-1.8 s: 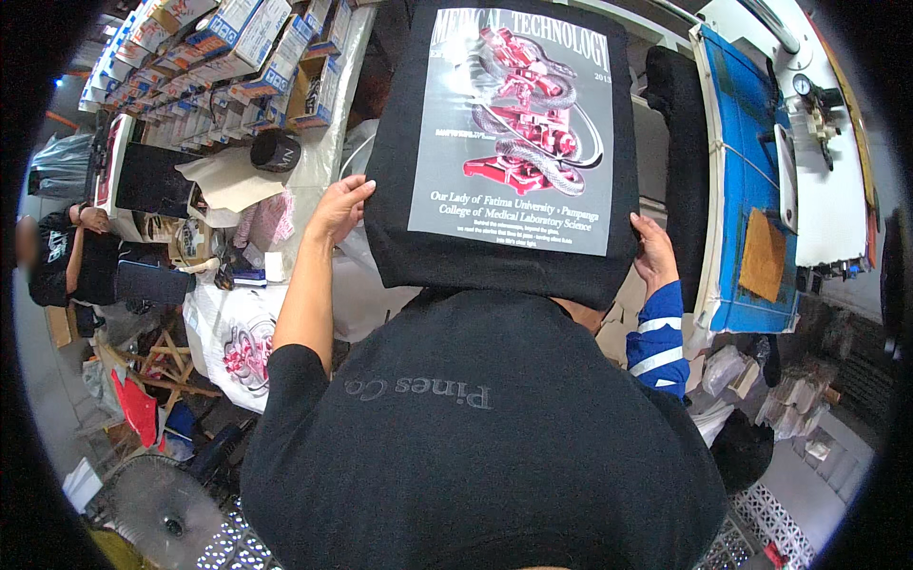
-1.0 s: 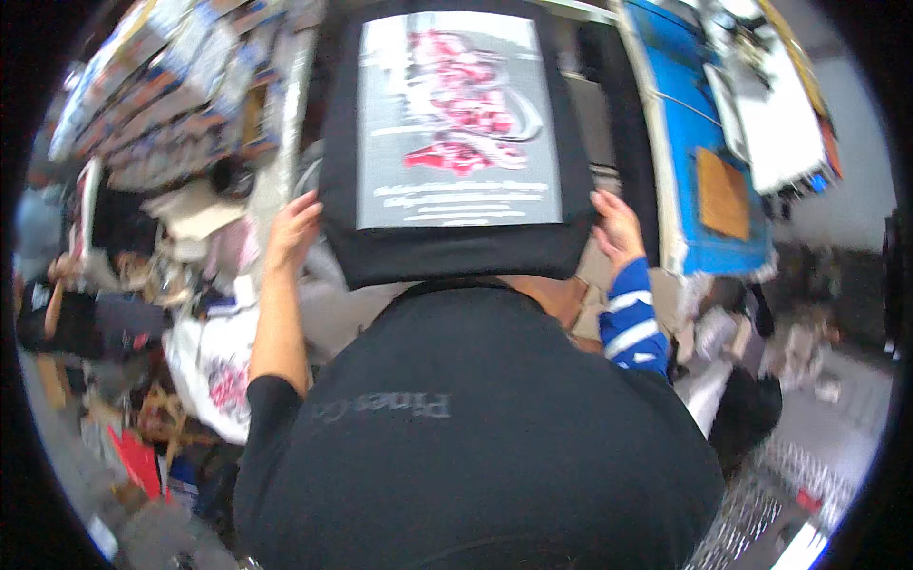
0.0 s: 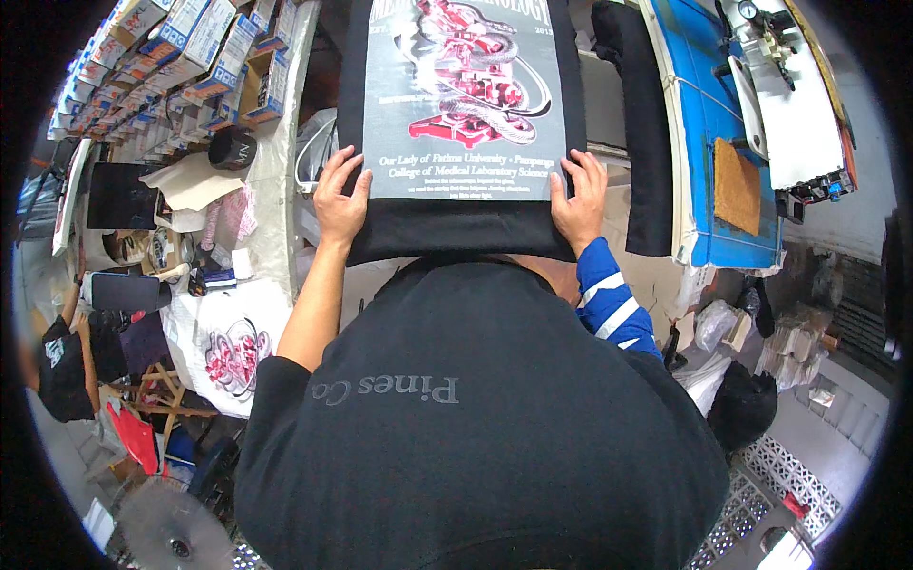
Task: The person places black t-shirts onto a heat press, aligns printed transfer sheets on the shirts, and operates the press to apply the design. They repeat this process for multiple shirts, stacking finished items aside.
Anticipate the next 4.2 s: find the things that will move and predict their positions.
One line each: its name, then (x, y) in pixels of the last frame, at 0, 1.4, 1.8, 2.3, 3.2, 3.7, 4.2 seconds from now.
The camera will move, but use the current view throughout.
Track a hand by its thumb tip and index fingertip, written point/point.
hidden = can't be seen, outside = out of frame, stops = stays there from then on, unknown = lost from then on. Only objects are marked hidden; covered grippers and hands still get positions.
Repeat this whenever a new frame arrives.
left hand: (368, 174)/(360, 158) (424, 118)/(420, 103) (461, 26)/(463, 17) (461, 10)/outside (466, 10)/outside (467, 11)/outside (361, 55)/(351, 49)
right hand: (556, 178)/(565, 163) (551, 133)/(557, 120) (526, 102)/(534, 91) (528, 106)/(537, 91) (530, 102)/(540, 79) (531, 100)/(540, 78) (579, 127)/(589, 119)

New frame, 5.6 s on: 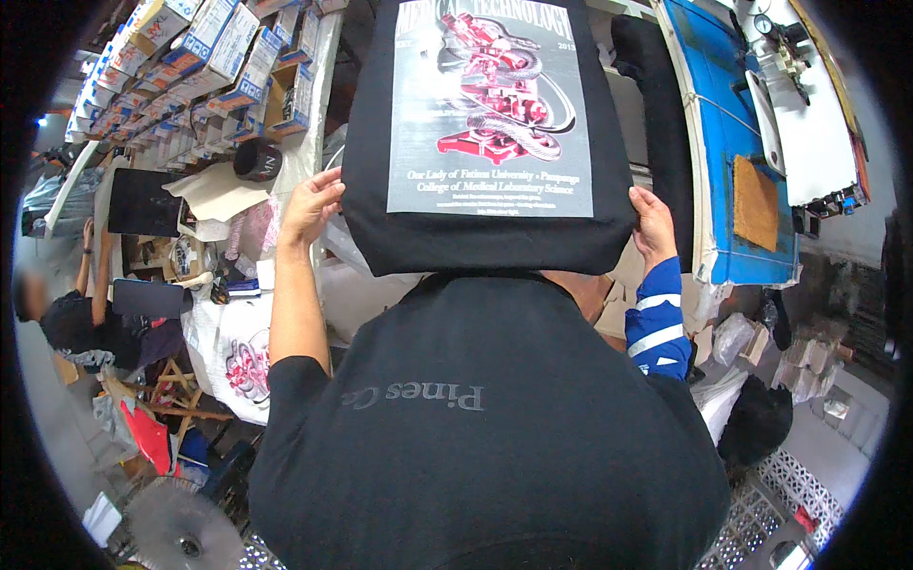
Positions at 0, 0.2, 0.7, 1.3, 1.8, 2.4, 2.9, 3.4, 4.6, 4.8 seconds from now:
black t-shirt: (488, 135) (490, 127) (490, 127) (490, 127) (481, 128) (481, 127) (486, 124) (465, 121) stops
printed transfer sheet: (489, 103) (491, 103) (494, 104) (491, 98) (487, 114) (483, 119) (487, 117) (472, 93) stops
blue and white heat press head: (756, 128) (756, 128) (756, 128) (756, 128) (756, 128) (756, 128) (756, 128) (756, 128) (690, 100) (651, 84)
left hand: (339, 184)/(342, 169) (350, 182)/(350, 168) (501, 221)/(506, 207) (506, 217)/(503, 201) (361, 54)/(361, 70) (356, 34)/(358, 36) (353, 29)/(355, 29) (363, 119)/(363, 114) (413, 180)/(405, 170) (389, 166)/(383, 161)
right hand: (630, 190)/(623, 185) (627, 190)/(628, 187) (544, 209)/(545, 201) (542, 207)/(545, 202) (596, 67)/(574, 76) (599, 31)/(595, 33) (604, 33)/(602, 33) (660, 102)/(662, 97) (695, 172)/(729, 173) (648, 167)/(756, 148)

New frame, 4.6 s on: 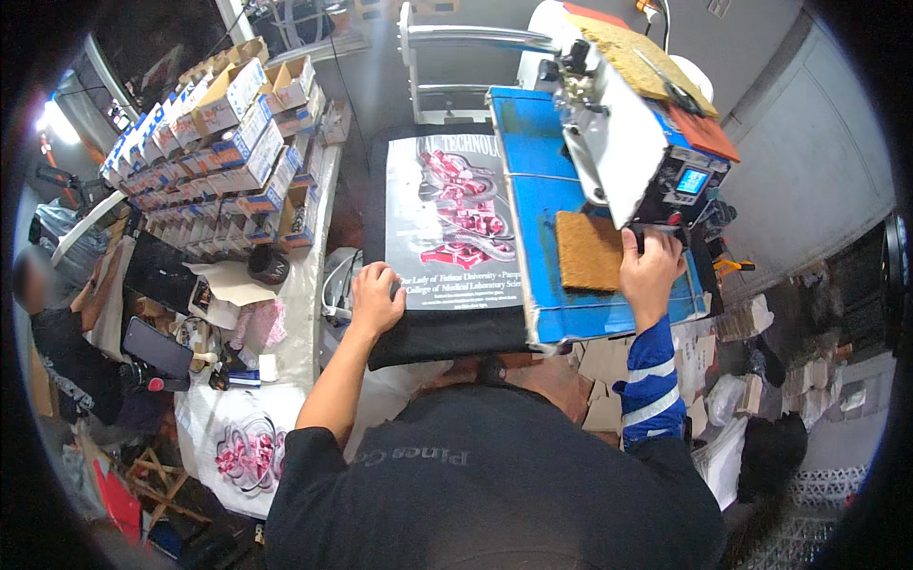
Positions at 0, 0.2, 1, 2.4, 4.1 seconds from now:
blue and white heat press head: (606, 185) (565, 179) (472, 213) (510, 241) (510, 241)
black t-shirt with print: (705, 278) (705, 278) (705, 278) (779, 426) (786, 471)
left hand: (401, 289)/(395, 280) (382, 277)/(377, 272) (414, 417)/(411, 414) (670, 373)/(662, 354) (631, 408)/(626, 398)
right hand: (618, 237)/(647, 229) (573, 239)/(641, 192) (432, 243)/(482, 171) (718, 281)/(690, 308) (743, 367)/(744, 358)

